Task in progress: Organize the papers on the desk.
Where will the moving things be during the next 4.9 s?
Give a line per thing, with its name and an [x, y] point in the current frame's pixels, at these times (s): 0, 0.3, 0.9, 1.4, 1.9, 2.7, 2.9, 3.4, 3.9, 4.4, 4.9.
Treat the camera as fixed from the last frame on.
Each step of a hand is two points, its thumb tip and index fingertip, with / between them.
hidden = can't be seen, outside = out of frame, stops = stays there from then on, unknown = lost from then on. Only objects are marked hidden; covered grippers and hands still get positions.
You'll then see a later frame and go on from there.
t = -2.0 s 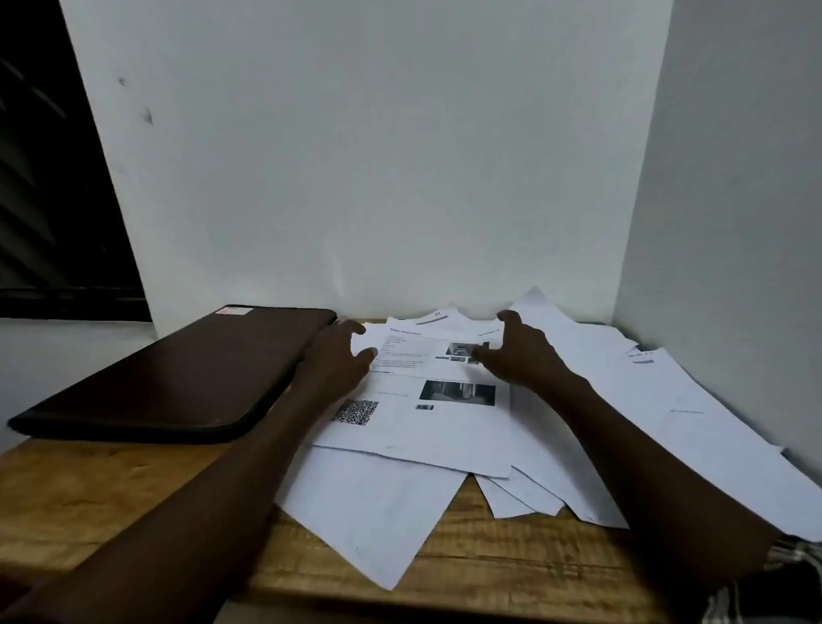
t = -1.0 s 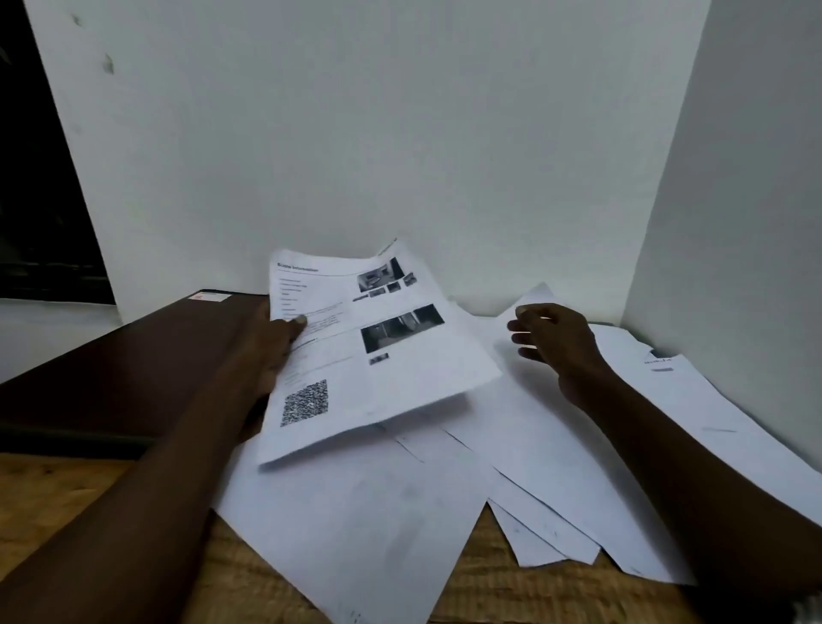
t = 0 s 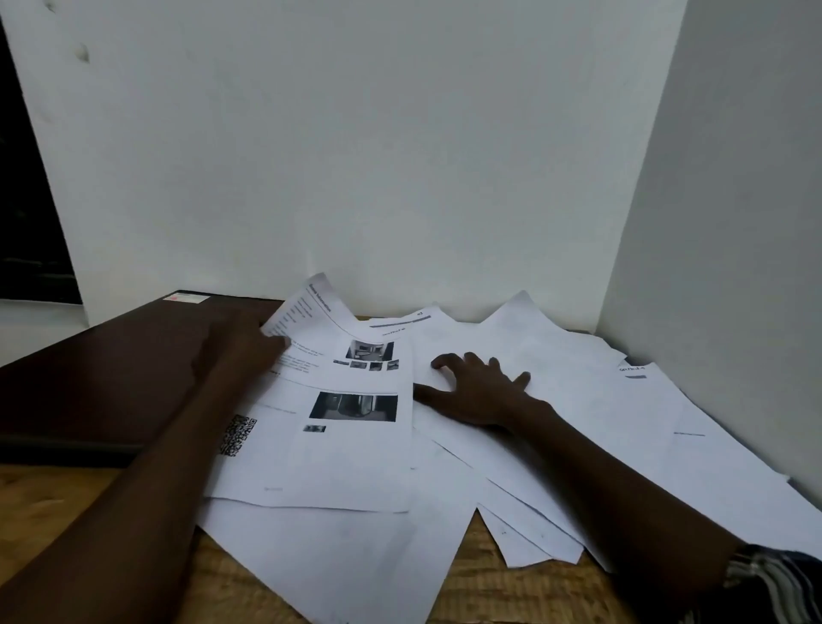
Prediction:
stack of printed papers: [321, 412] [321, 399] [297, 377] [337, 388] [325, 436] [336, 415] [314, 431] [364, 450] [376, 357] [395, 310] [247, 248]
sheet with QR code and narrow photo: [552, 412] [552, 410] [548, 408] [512, 385] [381, 355] [473, 414] [451, 470] [426, 477] [393, 352] [394, 311] [241, 247]
left hand: [289, 338]/[274, 335] [275, 326]/[263, 324] [243, 313]/[237, 324] [278, 343]/[288, 331] [313, 329]/[319, 326] [321, 338]/[332, 340] [336, 342]/[347, 348] [377, 376]/[392, 374] [319, 343]/[334, 320] [332, 320]/[343, 314] [221, 305]/[232, 306]
right hand: [407, 382]/[432, 365] [423, 385]/[452, 349] [386, 418]/[413, 354] [461, 284]/[474, 244] [482, 333]/[486, 301] [531, 311]/[512, 303] [418, 333]/[407, 326] [391, 366]/[383, 343] [455, 323]/[502, 302] [448, 299]/[448, 300] [320, 407]/[333, 353]

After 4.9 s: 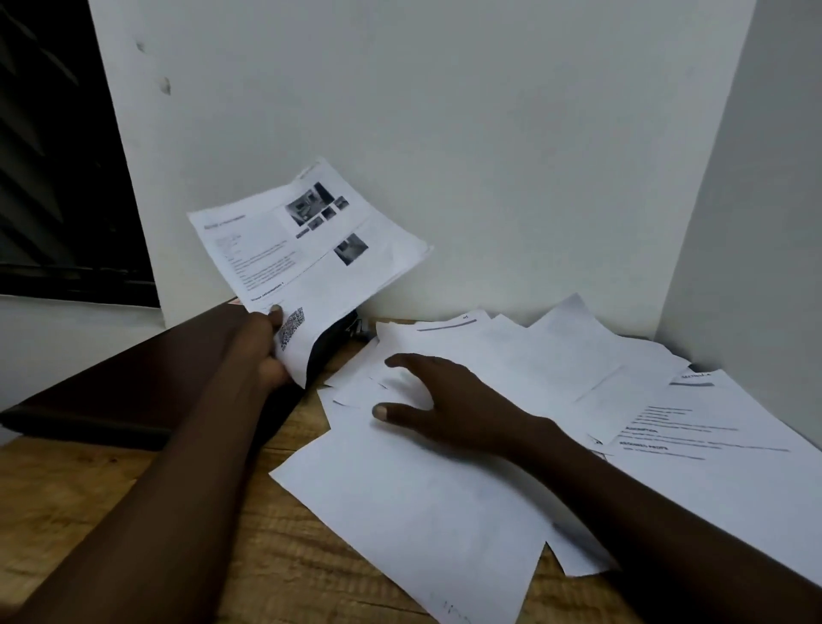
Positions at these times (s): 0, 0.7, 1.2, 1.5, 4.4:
stack of printed papers: [306, 255] [338, 263] [348, 272] [389, 308] [398, 386]
sheet with QR code and narrow photo: [306, 255] [338, 263] [348, 272] [389, 308] [386, 386]
sheet with QR code and wide photo: [495, 380] [490, 392] [586, 251] [556, 308] [458, 337]
blank-backed white sheet: [417, 502] [417, 502] [679, 418] [624, 493] [542, 533]
left hand: [282, 308]/[291, 309] [303, 305]/[319, 297] [309, 309]/[320, 298] [338, 325]/[350, 318] [351, 360]/[361, 357]
right hand: [374, 406]/[385, 355] [370, 367]/[372, 363] [696, 153]/[693, 153] [653, 306]/[658, 298] [545, 324]/[539, 309]

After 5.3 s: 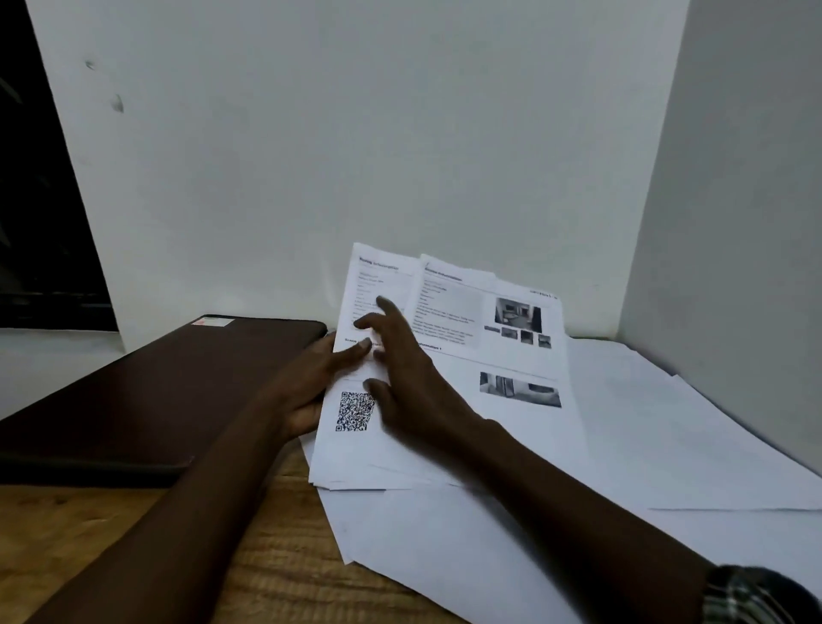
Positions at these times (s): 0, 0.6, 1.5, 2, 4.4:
stack of printed papers: [417, 380] [434, 430] [338, 353] [382, 373] [398, 328]
sheet with QR code and wide photo: [475, 380] [466, 432] [342, 349] [384, 370] [404, 328]
sheet with QR code and large photo: [655, 431] [655, 431] [655, 431] [646, 413] [428, 466]
left hand: [376, 349]/[386, 334] [403, 386]/[409, 375] [282, 331]/[286, 331] [330, 350]/[340, 351] [351, 358]/[364, 348]
right hand: [374, 384]/[360, 320] [444, 319]/[446, 331] [464, 385]/[504, 345] [534, 382]/[537, 375] [464, 405]/[487, 358]

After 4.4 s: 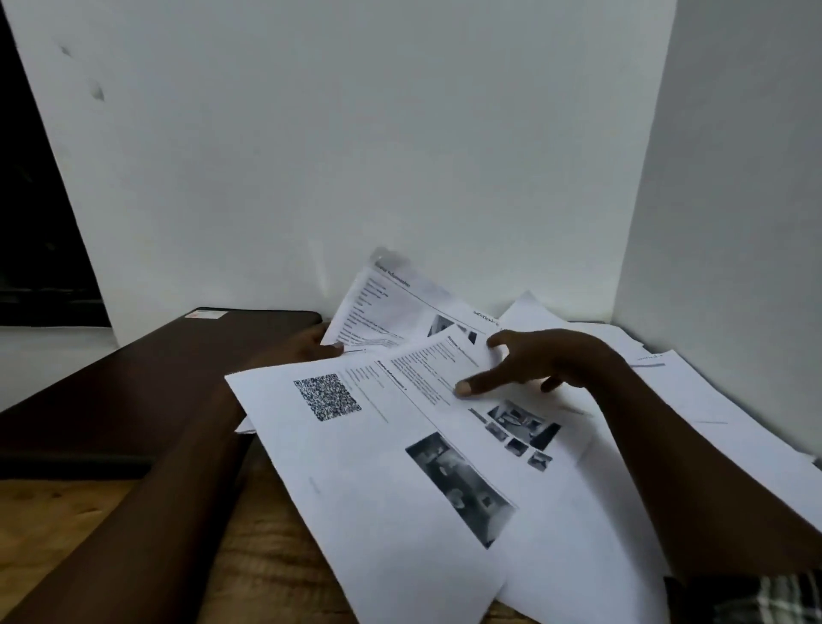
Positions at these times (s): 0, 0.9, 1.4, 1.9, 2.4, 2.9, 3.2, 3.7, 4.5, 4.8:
stack of printed papers: [392, 315] [409, 454] [300, 334] [226, 294] [247, 287] [386, 379] [375, 366] [335, 310] [329, 344] [327, 332]
sheet with QR code and large photo: [424, 450] [428, 460] [300, 327] [222, 292] [243, 285] hidden hidden hidden hidden hidden
text sheet with gray header: [432, 346] [432, 346] [432, 346] [410, 360] [454, 303] [396, 340] [374, 340] [336, 303] [329, 338] [328, 326]
blank-backed white sheet: [493, 517] [493, 517] [493, 517] [493, 517] [512, 475] [501, 498] stops
left hand: [346, 347]/[358, 336] [386, 394]/[394, 385] [239, 322]/[236, 316] [159, 320]/[149, 310] [197, 311]/[189, 299] [338, 314]/[365, 327] [330, 331]/[339, 323] [274, 284]/[275, 268] [283, 321]/[272, 323] [289, 323]/[286, 310]
right hand: [459, 390]/[482, 343] [450, 358]/[450, 338] [430, 402]/[451, 349] [374, 405]/[403, 389] [483, 283]/[482, 293] [344, 350]/[346, 335] [324, 347]/[339, 342] [412, 351]/[402, 334] [469, 359]/[487, 354] [495, 350]/[487, 353]

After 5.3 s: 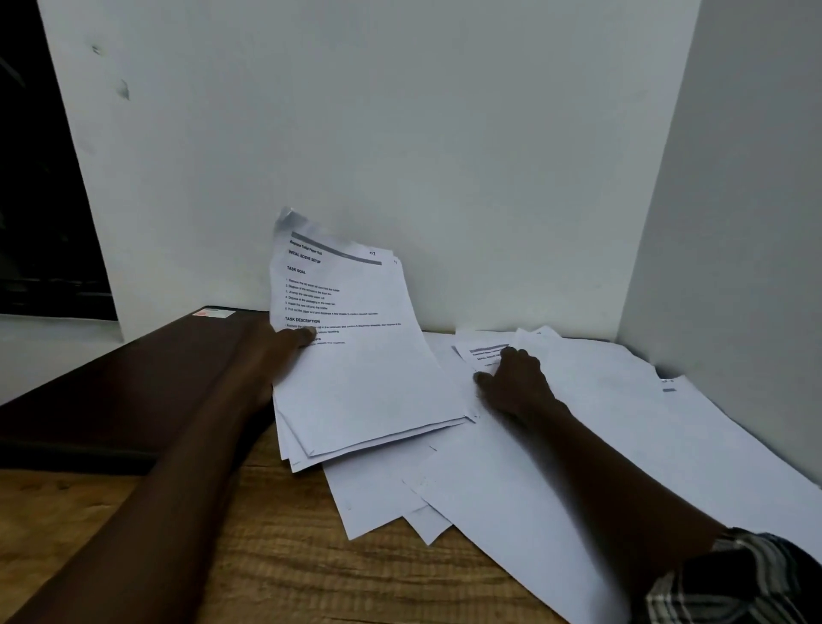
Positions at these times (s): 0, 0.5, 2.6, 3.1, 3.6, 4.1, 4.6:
stack of printed papers: [357, 354] [367, 365] [352, 382] [379, 341] [392, 377] [386, 382] [402, 356]
text sheet with gray header: [357, 347] [367, 359] [361, 369] [379, 338] hidden hidden hidden
sheet with QR code marked Section 5: [591, 399] [592, 412] hidden [488, 292] [399, 304] [399, 337] [405, 353]
left hand: [312, 335]/[313, 318] [327, 344]/[333, 332] [358, 337]/[358, 349] [328, 313]/[344, 316] [372, 323]/[365, 311] [355, 324]/[344, 315] [348, 317]/[348, 314]
right hand: [477, 370]/[505, 356] [484, 406]/[521, 350] unknown

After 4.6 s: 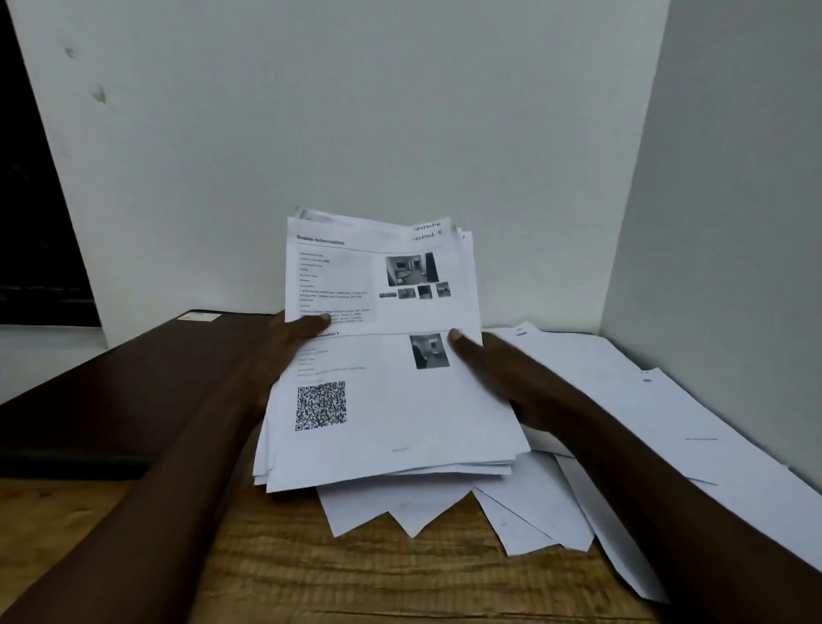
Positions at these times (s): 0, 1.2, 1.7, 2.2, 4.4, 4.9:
stack of printed papers: [385, 354] [366, 424] [341, 346] [338, 363] [371, 449] [385, 416]
sheet with QR code marked Section 5: [385, 350] [366, 424] [347, 320] [344, 344] hidden hidden
creased sheet with QR code: [604, 399] [470, 252] [497, 327] [529, 374] [398, 386] [338, 356]
text sheet titled Powder Compact: hidden [407, 331] [400, 459] [400, 459] hidden [428, 328]
left hand: [330, 317]/[331, 314] [338, 350]/[344, 350] [328, 328]/[339, 340] [334, 359]/[348, 361] [342, 355]/[343, 346] [346, 316]/[356, 320]
right hand: [445, 329]/[445, 338] [498, 306]/[483, 309] [520, 317]/[499, 306] [558, 355]/[555, 349] unknown

